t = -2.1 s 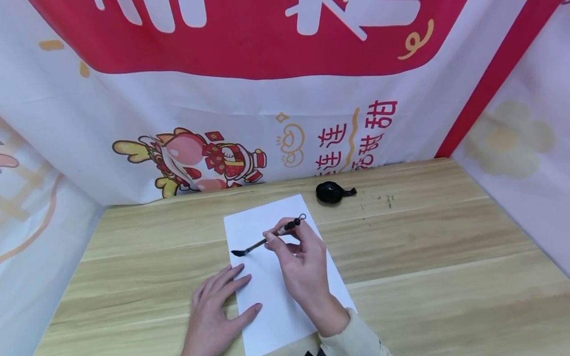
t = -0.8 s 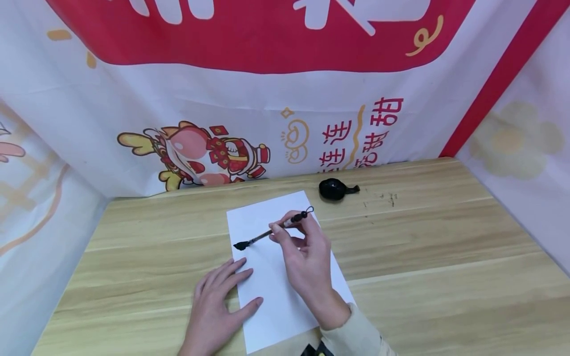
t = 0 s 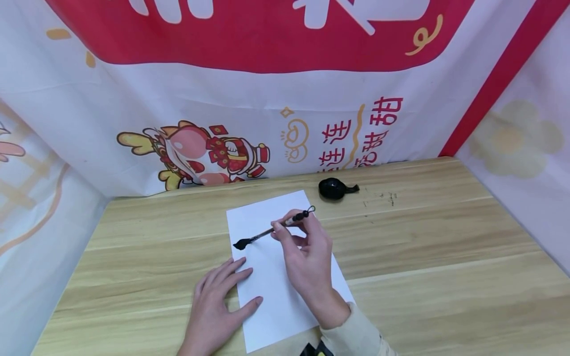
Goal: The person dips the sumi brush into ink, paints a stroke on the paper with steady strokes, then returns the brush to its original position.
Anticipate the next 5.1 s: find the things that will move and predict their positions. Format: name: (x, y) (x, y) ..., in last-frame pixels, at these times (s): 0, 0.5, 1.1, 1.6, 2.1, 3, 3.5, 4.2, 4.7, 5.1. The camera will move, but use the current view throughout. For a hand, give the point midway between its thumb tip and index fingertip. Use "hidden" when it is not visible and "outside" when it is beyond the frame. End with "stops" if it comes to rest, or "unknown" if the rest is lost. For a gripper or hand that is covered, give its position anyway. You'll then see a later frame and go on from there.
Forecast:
sumi calligraphy brush: (275, 228) (272, 232) (275, 231) (278, 231) (279, 230) (288, 226) (291, 224) (300, 221) (305, 218) (313, 214)
right hand: (272, 221) (267, 226) (268, 226) (272, 225) (274, 225) (283, 218) (287, 217) (299, 208) (304, 207) (313, 205)

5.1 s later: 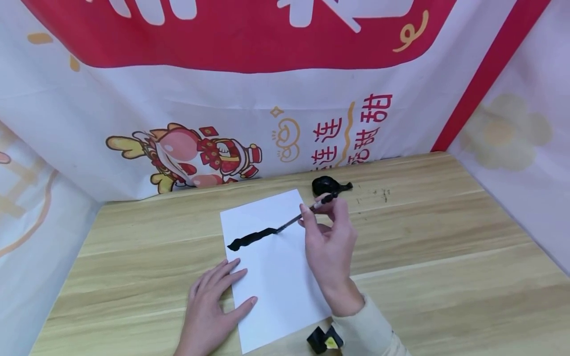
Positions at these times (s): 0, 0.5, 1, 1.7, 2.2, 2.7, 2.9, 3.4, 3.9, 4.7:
sumi calligraphy brush: (305, 214) (312, 210) (326, 206) (328, 205) (329, 206) (332, 204) (334, 203) (336, 204) (338, 205) (341, 204)
right hand: (304, 205) (313, 201) (326, 195) (328, 196) (329, 196) (331, 195) (332, 196) (335, 195) (337, 195) (341, 195)

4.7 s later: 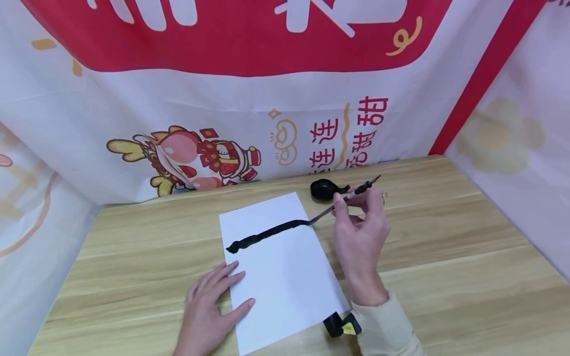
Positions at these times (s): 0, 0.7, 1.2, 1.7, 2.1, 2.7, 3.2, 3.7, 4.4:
sumi calligraphy brush: (338, 204) (349, 200) (345, 197) (346, 197) (346, 197) (366, 195) (367, 206) (356, 220) (348, 230)
right hand: (338, 195) (350, 190) (348, 187) (350, 187) (350, 186) (361, 188) (359, 207) (348, 228) (349, 238)

